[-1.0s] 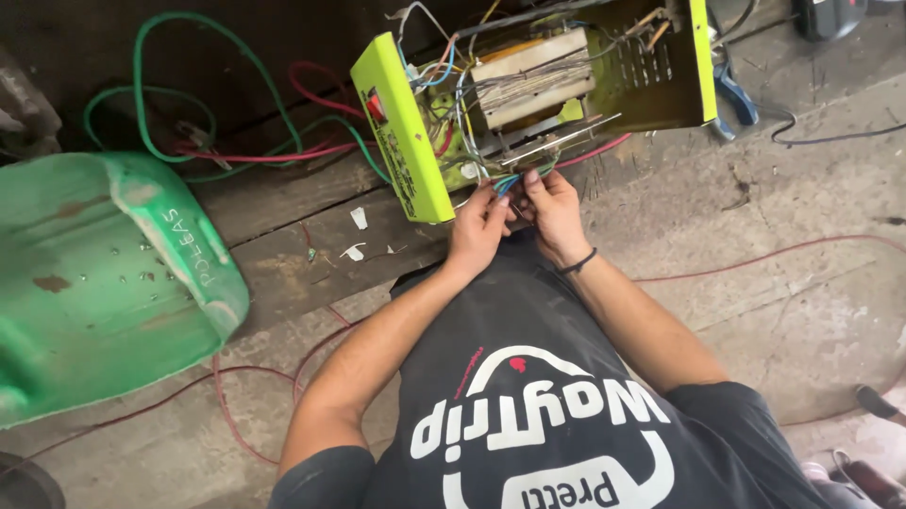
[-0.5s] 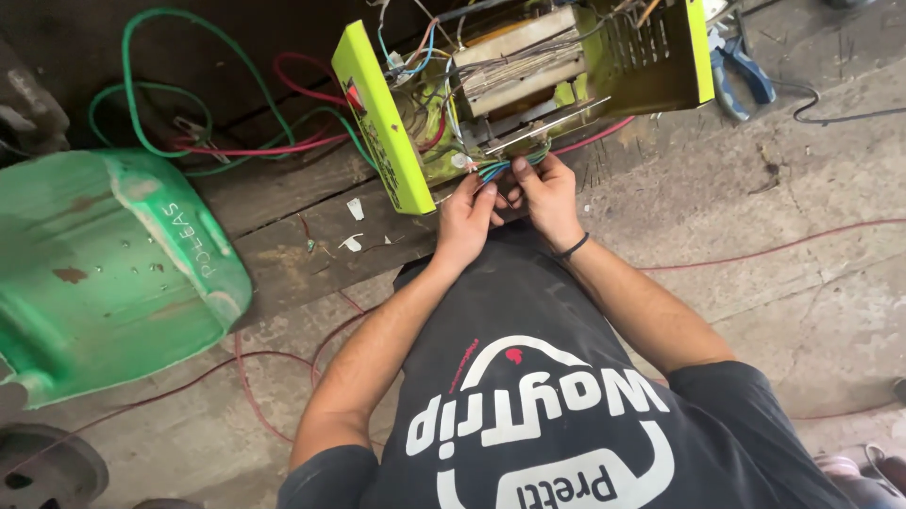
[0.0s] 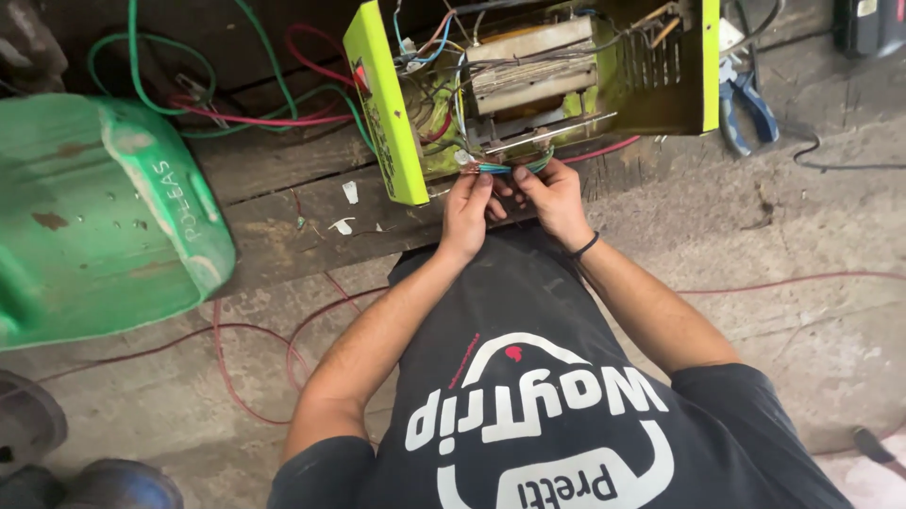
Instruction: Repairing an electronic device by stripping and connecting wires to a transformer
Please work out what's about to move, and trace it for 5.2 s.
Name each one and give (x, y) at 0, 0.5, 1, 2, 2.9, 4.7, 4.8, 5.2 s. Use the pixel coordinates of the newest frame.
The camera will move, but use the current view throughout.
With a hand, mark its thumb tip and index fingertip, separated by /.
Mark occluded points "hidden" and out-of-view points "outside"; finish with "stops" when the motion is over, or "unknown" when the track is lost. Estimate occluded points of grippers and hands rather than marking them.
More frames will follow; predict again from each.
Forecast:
blue, green and yellow wire bundle: (497, 168) (498, 173) (500, 173) (512, 184) (548, 194) (535, 193) stops
left hand: (486, 175)/(502, 181) (487, 183)/(495, 188) (488, 177)/(500, 180) (496, 182)/(507, 192) (466, 248)/(478, 239) unknown
right hand: (518, 170)/(521, 175) (518, 176)/(518, 185) (521, 179)/(522, 186) (525, 186)/(525, 184) (542, 227)/(534, 221) (586, 269)/(585, 265) (570, 276)/(569, 274) (512, 299)/(514, 293)

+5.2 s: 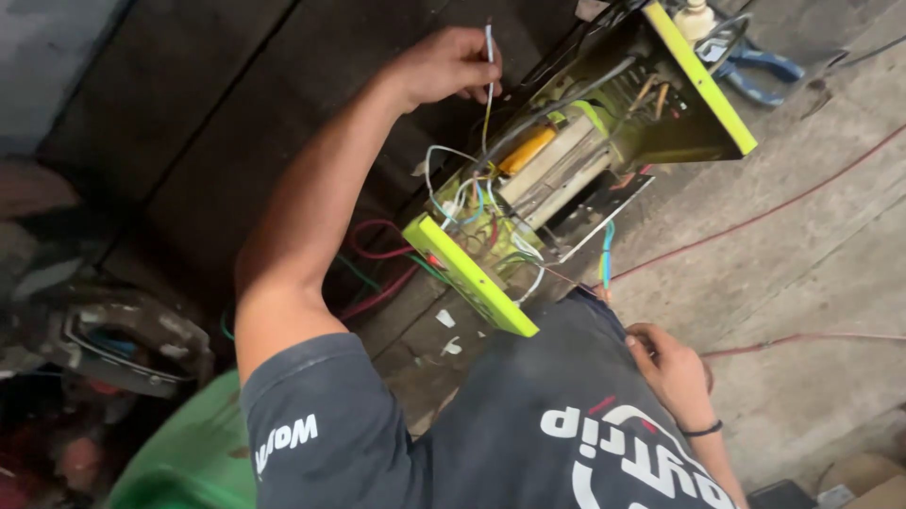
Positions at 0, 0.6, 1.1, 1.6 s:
white and yellow sleeved wire with copper tip: (490, 78) (419, 139) (432, 105) (440, 91)
left hand: (496, 74)/(495, 74) (419, 145)/(441, 138) (425, 86)/(435, 102) (435, 66)/(431, 62)
right hand: (632, 344)/(629, 337) (609, 352)/(607, 346) stops

